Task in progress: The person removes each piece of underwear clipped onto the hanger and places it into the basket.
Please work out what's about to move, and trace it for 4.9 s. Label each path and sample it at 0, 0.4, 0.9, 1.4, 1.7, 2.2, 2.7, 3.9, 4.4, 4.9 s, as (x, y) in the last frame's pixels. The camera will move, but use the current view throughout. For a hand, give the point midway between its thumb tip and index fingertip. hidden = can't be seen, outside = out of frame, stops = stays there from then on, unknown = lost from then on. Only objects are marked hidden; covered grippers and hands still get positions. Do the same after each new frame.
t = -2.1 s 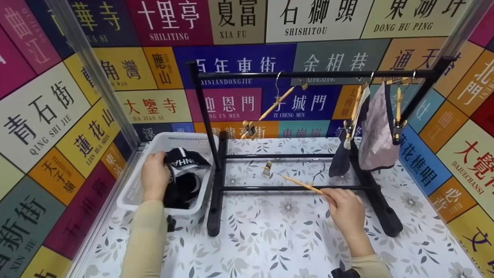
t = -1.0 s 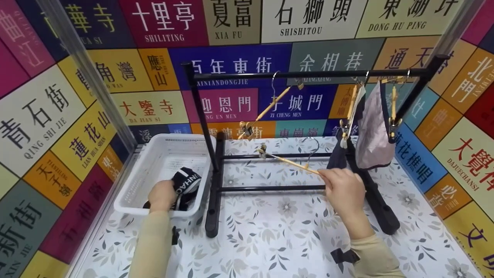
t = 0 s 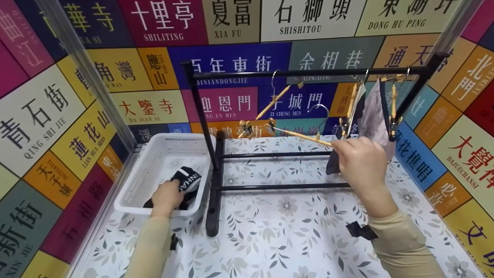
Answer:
wooden clip hanger: (317, 141) (325, 131) (335, 115) (340, 103) (339, 98) (333, 94) (324, 97) (309, 105) stops
left hand: (187, 185) (190, 184) (196, 182) (201, 184) (206, 186) (213, 189) (225, 189) (247, 192) (254, 186) (265, 179)
right hand: (339, 140) (347, 129) (356, 113) (362, 105) (360, 100) (353, 98) (345, 100) (329, 109) (323, 113) (343, 105)

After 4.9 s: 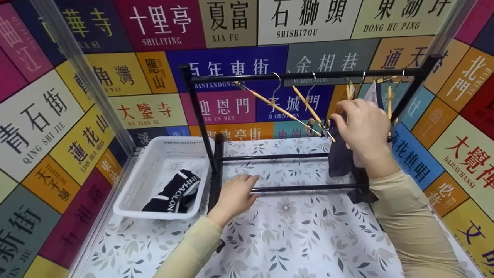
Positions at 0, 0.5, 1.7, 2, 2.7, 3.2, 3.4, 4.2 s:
wooden clip hanger: (349, 93) (349, 93) (351, 106) (350, 105) (356, 112) (356, 137) (350, 146) (325, 171)
navy underwear with cream waistband: (340, 155) (340, 155) (342, 141) (343, 142) (344, 146) (346, 163) (342, 171) (330, 187)
left hand: (263, 181) (272, 177) (285, 169) (287, 164) (293, 159) (291, 160) (290, 156) (284, 153)
right hand: (340, 107) (353, 112) (374, 120) (376, 118) (388, 125) (389, 149) (382, 158) (360, 177)

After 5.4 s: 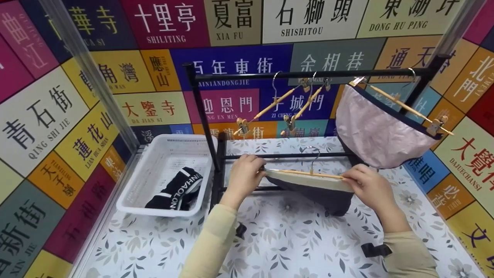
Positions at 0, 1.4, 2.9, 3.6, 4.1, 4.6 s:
wooden clip hanger: (310, 175) (286, 179) (278, 186) (276, 185) stops
navy underwear with cream waistband: (316, 191) (288, 198) (282, 201) stops
left hand: (271, 164) (247, 173) (241, 180) (240, 178) (239, 178) (247, 176)
right hand: (347, 175) (318, 175) (309, 182) (308, 183) stops

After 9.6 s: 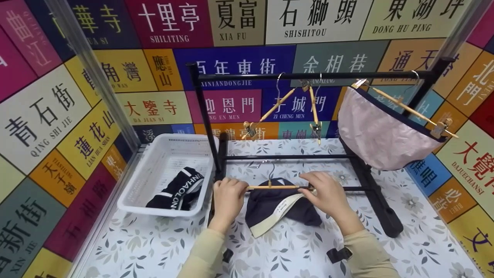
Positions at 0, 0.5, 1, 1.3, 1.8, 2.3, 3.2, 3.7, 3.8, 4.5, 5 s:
wooden clip hanger: (269, 188) (273, 188) (275, 190) (277, 190) (283, 191) (296, 189) (310, 189) stops
left hand: (252, 182) (255, 184) (257, 185) (259, 185) (265, 185) (273, 190) (283, 197) (280, 199) (280, 200) (279, 208) (276, 213)
right hand: (304, 179) (299, 183) (299, 186) (300, 186) (307, 188) (320, 189) (332, 192) stops

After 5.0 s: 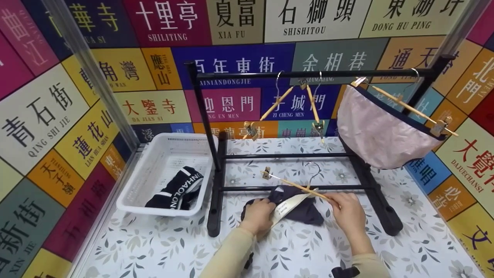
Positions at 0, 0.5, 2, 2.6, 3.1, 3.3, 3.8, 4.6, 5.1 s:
wooden clip hanger: (307, 191) (306, 191) (310, 192) (312, 192) (313, 192) (314, 192) (317, 190) (326, 190) (328, 189)
navy underwear with cream waistband: (287, 207) (288, 208) (284, 211) (264, 202) (245, 187) (239, 181) (213, 167) (168, 163) (174, 173)
left hand: (276, 211) (275, 210) (270, 202) (256, 183) (241, 168) (234, 161) (203, 149) (159, 149) (170, 165)
right hand: (331, 193) (329, 193) (333, 195) (335, 195) (336, 195) (337, 195) (340, 194) (350, 194) (353, 193)

